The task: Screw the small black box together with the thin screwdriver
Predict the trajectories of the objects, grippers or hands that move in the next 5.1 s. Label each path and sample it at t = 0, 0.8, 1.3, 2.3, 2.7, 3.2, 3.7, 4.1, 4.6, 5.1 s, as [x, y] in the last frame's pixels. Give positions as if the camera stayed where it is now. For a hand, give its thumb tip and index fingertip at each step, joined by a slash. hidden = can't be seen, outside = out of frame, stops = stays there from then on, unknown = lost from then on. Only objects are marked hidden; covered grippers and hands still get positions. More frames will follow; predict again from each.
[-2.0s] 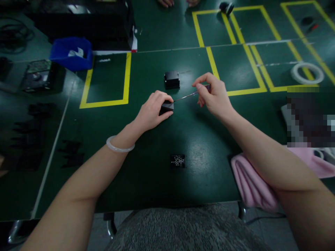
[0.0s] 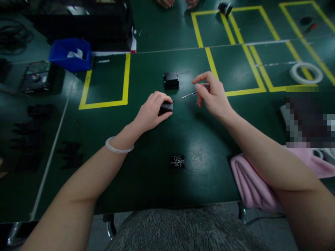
right hand: [192, 84]/[191, 84] [193, 85]/[191, 84] [193, 85]/[191, 83] [191, 84]/[192, 90] [191, 83]/[192, 90] [190, 85]/[190, 92] [190, 85]/[190, 93] [192, 84]/[191, 85] [196, 80]/[197, 86] [193, 83]/[194, 82]

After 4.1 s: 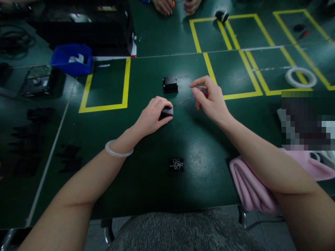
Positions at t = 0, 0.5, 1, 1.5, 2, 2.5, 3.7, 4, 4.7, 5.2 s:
right hand: [191, 88]/[189, 89] [194, 85]/[196, 90] [191, 88]/[192, 87] [194, 86]/[193, 85] [193, 87]/[195, 86] [193, 87]/[194, 84] [190, 92]/[193, 95] [191, 91]/[192, 97] [193, 92]/[194, 94] [193, 92]/[195, 95]

